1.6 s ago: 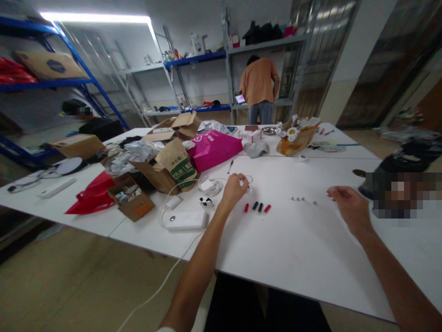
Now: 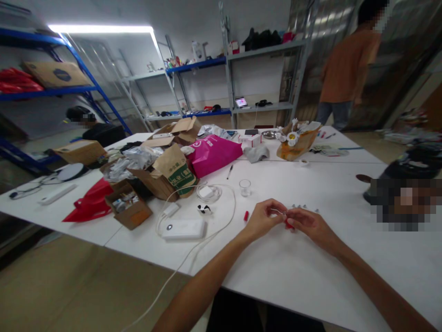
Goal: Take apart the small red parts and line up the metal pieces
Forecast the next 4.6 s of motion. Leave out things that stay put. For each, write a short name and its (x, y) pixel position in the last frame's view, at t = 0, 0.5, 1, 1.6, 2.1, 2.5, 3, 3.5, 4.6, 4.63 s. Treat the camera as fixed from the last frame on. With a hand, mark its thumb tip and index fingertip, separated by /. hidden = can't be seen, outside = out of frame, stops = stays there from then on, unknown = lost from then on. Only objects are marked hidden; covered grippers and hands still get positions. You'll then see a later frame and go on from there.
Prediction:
small metal tip: hidden hidden hidden hidden (291, 218) (292, 215) (292, 214) (291, 214) (293, 211) (296, 210)
left hand: (291, 217)/(286, 212) (293, 224)/(289, 217) (287, 216)/(288, 213) (282, 216)/(287, 223) (283, 213)/(279, 227) (285, 211)/(284, 225) (289, 218)/(289, 214) (290, 220)/(288, 216) (285, 217)/(288, 217) (284, 216)/(288, 215)
right hand: (288, 221)/(284, 218) (292, 216)/(292, 214) (294, 212)/(296, 222) (293, 217)/(293, 225) (292, 217)/(292, 225) (293, 217)/(291, 214) (292, 215)/(291, 220) (292, 218)/(291, 214) (295, 214)/(295, 209) (297, 212)/(298, 207)

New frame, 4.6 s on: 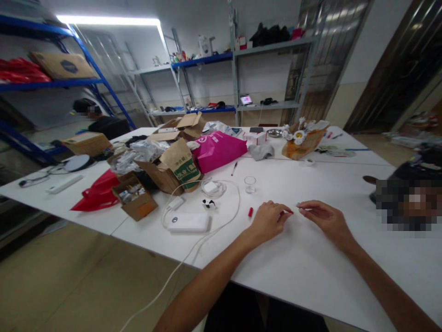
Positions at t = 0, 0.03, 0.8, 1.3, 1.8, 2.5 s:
small red sleeve: (287, 212) (286, 211) (281, 213) (278, 212) (274, 210) hidden
small metal tip: (299, 208) (302, 208) (329, 206) (326, 207) stops
left hand: (290, 215)/(293, 214) (290, 213)/(293, 213) (289, 220)/(286, 217) (285, 217)/(281, 212) (277, 210)/(280, 206) (281, 211)/(283, 208)
right hand: (301, 212)/(301, 207) (303, 210)/(304, 205) (330, 206)/(330, 205) (327, 207)/(326, 205) (325, 210)/(325, 204) (325, 207)/(326, 201)

